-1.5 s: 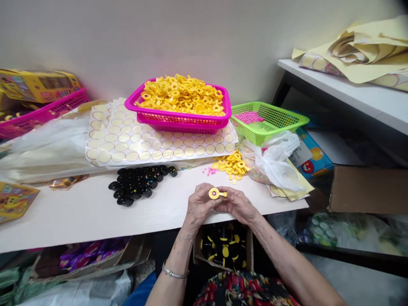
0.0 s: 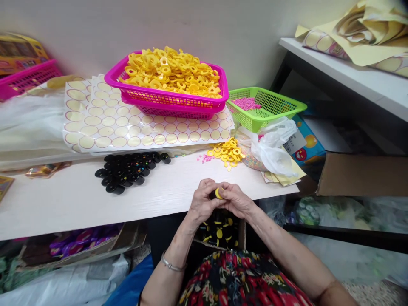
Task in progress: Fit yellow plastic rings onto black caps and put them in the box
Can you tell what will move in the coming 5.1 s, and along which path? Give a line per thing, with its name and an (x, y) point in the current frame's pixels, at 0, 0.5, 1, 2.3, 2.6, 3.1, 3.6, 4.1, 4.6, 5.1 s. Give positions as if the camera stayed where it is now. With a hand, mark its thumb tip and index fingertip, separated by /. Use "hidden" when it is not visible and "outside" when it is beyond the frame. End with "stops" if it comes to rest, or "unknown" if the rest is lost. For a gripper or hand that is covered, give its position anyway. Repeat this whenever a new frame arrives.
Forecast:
black round cap: (215, 195) (222, 230) hidden hidden hidden hidden hidden hidden hidden hidden
yellow plastic ring with tab: (219, 193) (224, 228) (218, 230) hidden hidden hidden hidden hidden hidden hidden
black round cap: (166, 158) (166, 158) (162, 156) (200, 178) stops
left hand: (227, 201)/(225, 188) (205, 186)/(203, 175) (172, 156)/(164, 158) (202, 183)/(202, 176) (204, 184)/(202, 176) (204, 184)/(204, 178) (203, 184)/(204, 177) (204, 184)/(202, 178) (204, 183)/(200, 177) (206, 186)/(199, 174)
right hand: (222, 189)/(216, 190) (224, 239)/(218, 224) (221, 235)/(217, 226) (216, 174)/(215, 176) (215, 174)/(214, 175) (201, 178)/(202, 180) (202, 177)/(201, 181) (197, 169)/(197, 172) (225, 170)/(227, 169) (228, 176)/(230, 176)

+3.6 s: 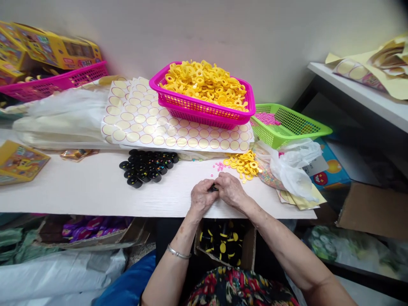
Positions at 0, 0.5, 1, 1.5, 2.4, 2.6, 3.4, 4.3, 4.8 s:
yellow plastic ring with tab: hidden hidden hidden (245, 181) (235, 209) (225, 203) (217, 185) (218, 189) (218, 185)
left hand: (217, 192)/(220, 184) (218, 192)/(217, 186) (218, 191)/(215, 184) (220, 194)/(215, 180) (236, 205)/(235, 204) (225, 197)/(225, 198) (214, 182)/(215, 182) (219, 180)/(218, 184) (223, 189)/(220, 182)
right hand: (218, 185)/(216, 188) (213, 175)/(213, 179) (241, 181)/(242, 181) (243, 188)/(245, 188) (238, 212)/(234, 209) (224, 213)/(221, 199) (216, 189)/(216, 191) (219, 180)/(217, 185) (220, 179)/(217, 185)

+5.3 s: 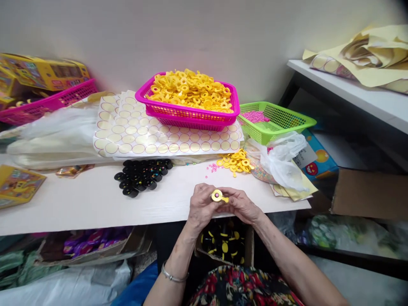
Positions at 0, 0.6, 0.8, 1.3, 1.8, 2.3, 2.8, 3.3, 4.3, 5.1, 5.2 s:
black round cap: (217, 198) (218, 197) (217, 197) (215, 196) (215, 200) (216, 198) (216, 196) (226, 204) hidden hidden hidden
yellow plastic ring with tab: (217, 196) (219, 195) (217, 194) (216, 195) (218, 197) (218, 196) (217, 193) (227, 203) (226, 232) hidden hidden
left hand: (224, 201)/(221, 193) (225, 201)/(221, 193) (224, 199)/(220, 191) (217, 193)/(219, 192) (216, 191)/(218, 192) (215, 189)/(217, 192) (220, 199)/(215, 188) (229, 206)/(231, 198) (178, 183)/(178, 178) (198, 173)/(200, 172) (201, 174)/(203, 176)
right hand: (228, 199)/(218, 192) (225, 188)/(218, 194) (216, 190)/(218, 192) (214, 188)/(217, 192) (214, 193)/(217, 192) (216, 189)/(219, 191) (226, 195)/(225, 192) (227, 212)/(219, 194) (230, 239)/(223, 230) (233, 176)/(232, 175) (232, 176)/(231, 175)

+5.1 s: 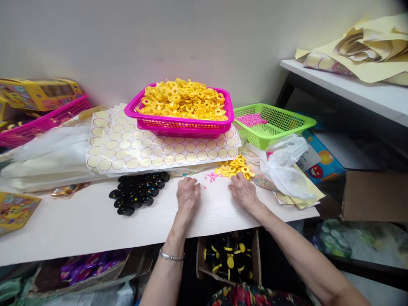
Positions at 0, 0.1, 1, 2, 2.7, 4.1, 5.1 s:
black round cap: hidden hidden (144, 201) (207, 202) (215, 205) (216, 205) (214, 208)
yellow plastic ring with tab: hidden hidden (230, 190) hidden (229, 191) (229, 191) (218, 228)
left hand: (197, 184)/(198, 184) (200, 186)/(202, 187) (153, 196)/(143, 198) (212, 206)/(208, 198) (220, 211)/(217, 201) (221, 211)/(217, 201) (221, 226)/(221, 230)
right hand: (234, 186)/(233, 185) (233, 185)/(231, 184) (233, 192)/(234, 192) (216, 192)/(214, 194) (229, 207)/(228, 209) (238, 196)/(236, 195) (221, 228)/(219, 227)

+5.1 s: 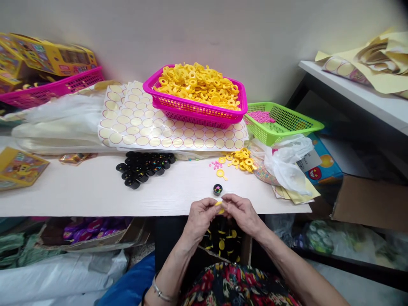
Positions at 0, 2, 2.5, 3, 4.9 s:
black round cap: (217, 190) hidden (218, 191) (222, 197) hidden
yellow plastic ring with tab: (219, 207) hidden (219, 188) (223, 195) hidden
right hand: (223, 207)/(220, 206) (226, 174)/(227, 181) (225, 200)/(223, 192) (221, 204)/(219, 194) (224, 185)/(220, 187)

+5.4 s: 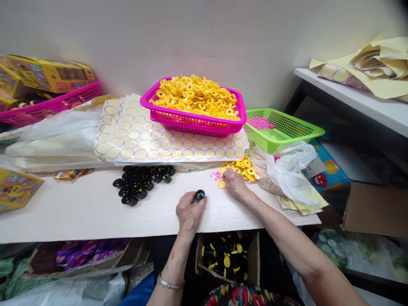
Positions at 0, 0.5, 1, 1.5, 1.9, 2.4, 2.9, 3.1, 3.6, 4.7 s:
black round cap: (200, 196) (208, 195) (214, 197) (214, 198) (214, 197) (214, 197) (211, 198) (210, 199) (214, 197) (214, 200)
yellow plastic ring with tab: (222, 184) (222, 184) (222, 184) (222, 184) (222, 184) (222, 184) (222, 184) (222, 184) (221, 185) (223, 219)
left hand: (203, 198)/(199, 195) (213, 198)/(210, 192) (217, 203)/(215, 195) (218, 202)/(215, 196) (219, 203)/(215, 195) (218, 203)/(215, 196) (215, 203)/(217, 198) (215, 203)/(216, 197) (219, 203)/(216, 197) (219, 216)/(221, 215)
right hand: (226, 178)/(222, 180) (225, 178)/(222, 180) (238, 186)/(235, 190) (236, 191)/(235, 194) (235, 189)/(235, 192) (236, 190)/(236, 193) (215, 197)/(214, 201) (215, 196)/(215, 201) (224, 192)/(222, 192) (224, 213)/(218, 216)

